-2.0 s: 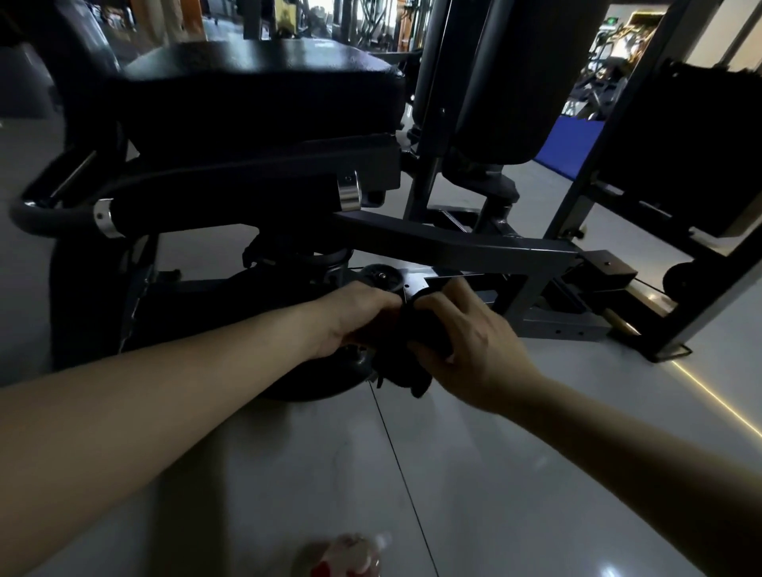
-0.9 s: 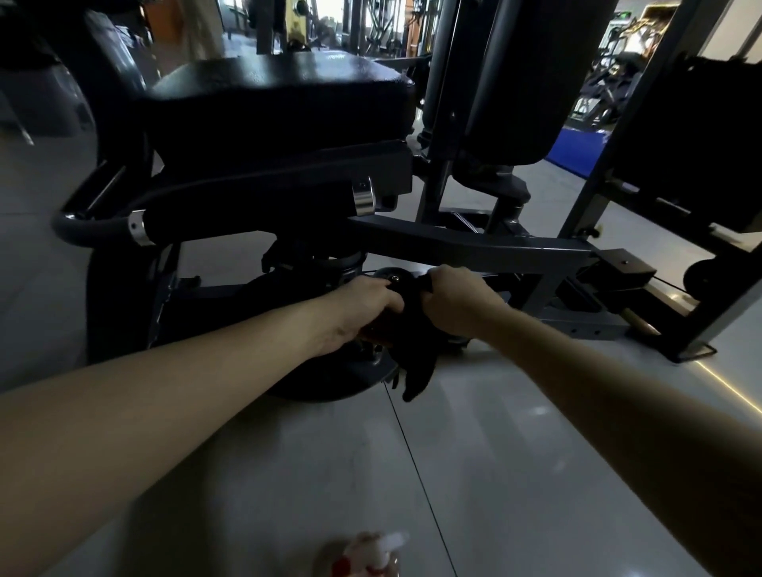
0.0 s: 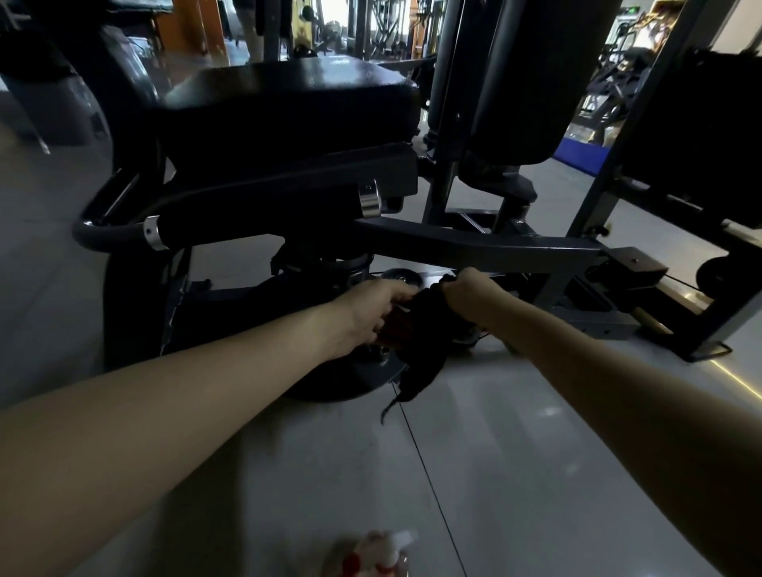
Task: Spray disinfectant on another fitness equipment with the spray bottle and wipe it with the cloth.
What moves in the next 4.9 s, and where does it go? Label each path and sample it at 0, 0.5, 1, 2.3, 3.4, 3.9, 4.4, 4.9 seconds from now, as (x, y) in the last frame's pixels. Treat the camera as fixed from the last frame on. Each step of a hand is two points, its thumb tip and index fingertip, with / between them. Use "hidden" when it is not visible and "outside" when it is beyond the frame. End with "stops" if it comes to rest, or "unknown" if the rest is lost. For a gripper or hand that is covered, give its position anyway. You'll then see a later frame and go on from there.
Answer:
black cloth: (426, 335) (476, 302) (413, 267) (402, 355) (410, 356) (462, 370) (434, 402) (402, 342)
left hand: (416, 291)/(421, 305) (417, 291)/(417, 307) (395, 266)/(396, 264) (373, 311)/(380, 308) (398, 352)/(408, 340) (438, 348)/(440, 328) (440, 387)/(462, 364) (371, 347)/(380, 341)
right hand: (442, 284)/(446, 297) (486, 239)/(476, 257) (454, 258)/(447, 245) (449, 287)/(447, 318) (444, 296)/(450, 322) (453, 283)/(445, 314) (455, 357)/(435, 369) (411, 328)/(410, 337)

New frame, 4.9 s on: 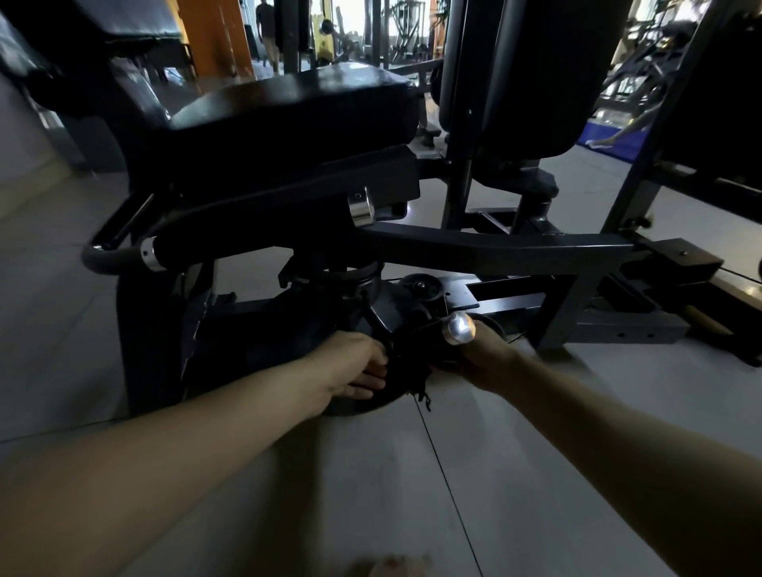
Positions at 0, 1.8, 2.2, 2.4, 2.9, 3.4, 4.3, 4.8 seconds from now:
black cloth: (413, 355) (398, 337) (387, 334) (402, 347) (451, 343) (433, 343) (438, 351) (432, 358)
left hand: (380, 361)/(390, 353) (377, 340)/(390, 340) (373, 336)/(379, 345) (372, 340)/(374, 338) (379, 340)/(381, 344) (380, 355)/(380, 344) (440, 341)/(433, 334) (406, 290)/(404, 317)
right hand: (420, 340)/(423, 348) (399, 318)/(397, 322) (402, 326)/(397, 326) (395, 320)/(387, 309) (419, 294)/(409, 298) (448, 290)/(440, 296) (444, 336)/(435, 321) (436, 337)/(427, 322)

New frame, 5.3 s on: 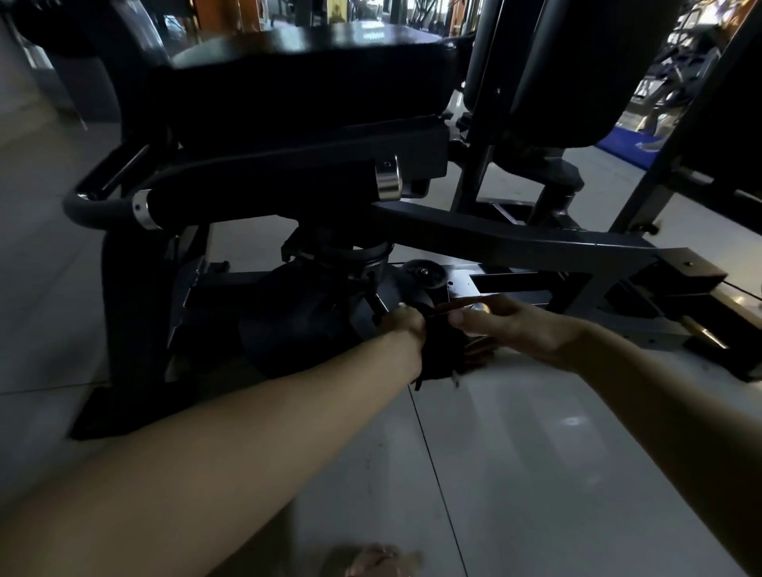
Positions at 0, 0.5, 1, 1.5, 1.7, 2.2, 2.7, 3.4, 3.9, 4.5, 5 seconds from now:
black cloth: (438, 347) (407, 355) (398, 353) (398, 354) (387, 352) (393, 332) (390, 335) (387, 341) (388, 334) stops
left hand: (403, 308)/(427, 324) (407, 327)/(404, 337) (384, 312)/(370, 331) (398, 293)/(373, 317) (389, 300)/(368, 316) (382, 310)/(379, 321) (377, 321)/(379, 334) (385, 320)/(377, 336) (379, 338)/(388, 331) (378, 318)/(383, 319) (372, 306)/(369, 311)
right hand: (445, 318)/(433, 321) (442, 327)/(435, 325) (449, 336)/(437, 334) (442, 324)/(418, 314) (441, 329)/(421, 310) (424, 297)/(412, 308) (388, 317)/(397, 324) (386, 319)/(394, 325) (392, 318)/(393, 328) (386, 308)/(377, 311) (384, 301)/(373, 307)

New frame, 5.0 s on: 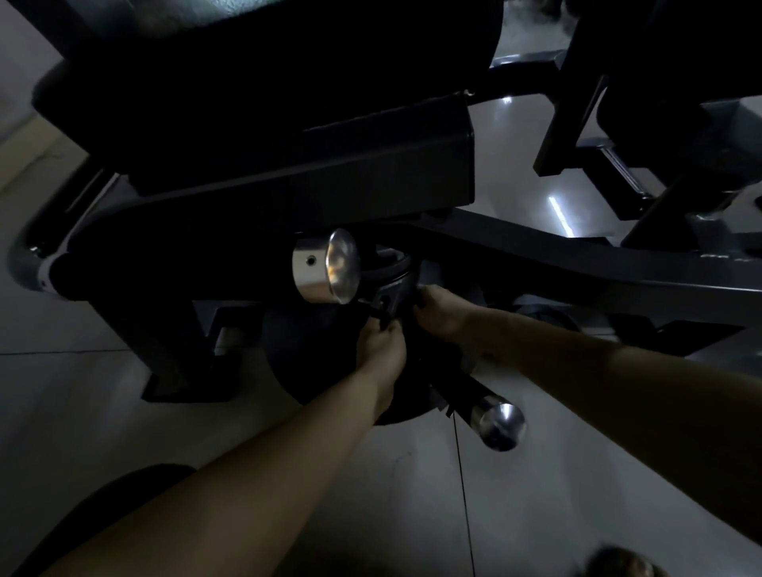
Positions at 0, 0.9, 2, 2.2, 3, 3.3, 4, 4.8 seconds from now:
black cloth: (414, 345) (424, 358) (443, 389) (448, 408) (450, 366) (463, 368) (434, 398) (291, 524)
left hand: (399, 318)/(399, 318) (411, 351)/(417, 355) (423, 355)/(442, 360) (435, 375)/(451, 380) (476, 397)/(444, 360) (498, 417)/(459, 369) (427, 397)/(444, 382) (312, 474)/(318, 471)
right hand: (417, 309)/(405, 313) (433, 330)/(419, 336) (440, 339)/(430, 339) (451, 345)/(461, 372) (477, 351)/(463, 363) (479, 369)/(463, 363) (464, 427)/(450, 414) outside/(370, 522)

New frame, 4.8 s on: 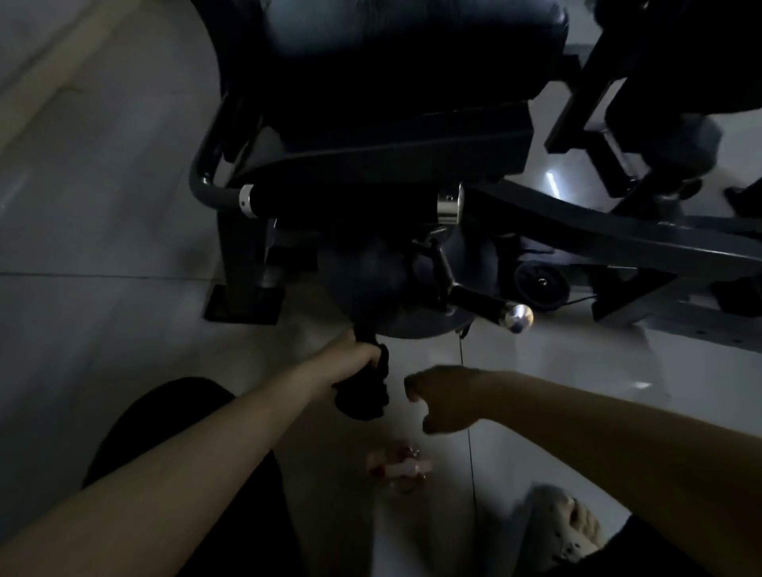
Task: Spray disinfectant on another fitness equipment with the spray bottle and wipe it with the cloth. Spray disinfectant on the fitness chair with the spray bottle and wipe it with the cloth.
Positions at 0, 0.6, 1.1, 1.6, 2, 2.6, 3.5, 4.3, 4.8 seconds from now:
black cloth: (363, 388) (341, 418) (372, 338) outside outside (257, 4) (269, 6) outside outside
clear spray bottle with red and white trigger: (402, 468) (404, 456) (490, 432) (591, 226) (479, 56) (430, 278) (485, 307) (624, 295) (703, 246)
left hand: (377, 358)/(382, 356) (382, 399)/(384, 399) (447, 336)/(449, 322) outside outside (304, 37)/(289, 3) (300, 54)/(284, 12) outside (433, 21)/outside
right hand: (428, 424)/(415, 393) (398, 438)/(402, 422) (445, 351)/(478, 368) (518, 38)/(444, 69) outside (325, 100)/(361, 155) (429, 169)/(450, 195) (624, 127)/(602, 177) (710, 55)/(641, 124)

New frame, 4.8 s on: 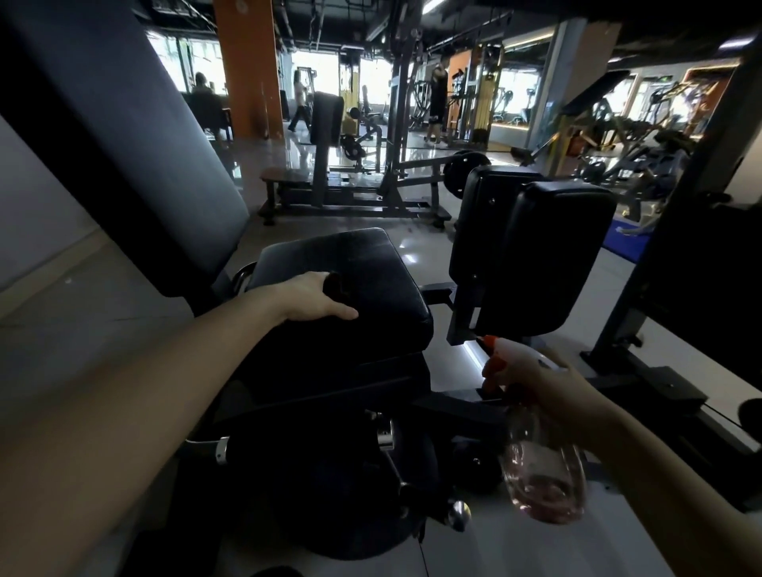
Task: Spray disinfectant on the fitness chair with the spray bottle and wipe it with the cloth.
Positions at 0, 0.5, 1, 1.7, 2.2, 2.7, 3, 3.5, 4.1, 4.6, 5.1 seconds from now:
black cloth: (338, 290) (341, 293) (340, 307) (340, 313) (342, 295) (336, 259) stops
clear spray bottle with red and white trigger: (539, 446) (510, 382) (477, 322) (437, 244) (432, 194) (440, 195) (424, 203) (380, 217) (417, 209) (454, 211) (413, 181)
left hand: (357, 314)/(346, 296) (357, 323)/(342, 310) (360, 324)/(336, 307) (362, 323)/(337, 314) (369, 297)/(343, 308) (370, 260)/(328, 269) (369, 259)/(329, 274) (370, 260)/(330, 273) (370, 259)/(329, 274) (371, 261)/(326, 273) (367, 260)/(332, 273)
right hand: (496, 351)/(483, 375) (475, 316)/(467, 326) (452, 281)/(444, 271) (408, 216)/(407, 222) (403, 179)/(395, 189) (416, 183)/(404, 214) (395, 197)/(390, 222) (343, 217)/(344, 221) (380, 214)/(380, 221) (414, 213)/(414, 229) (368, 169)/(376, 176)

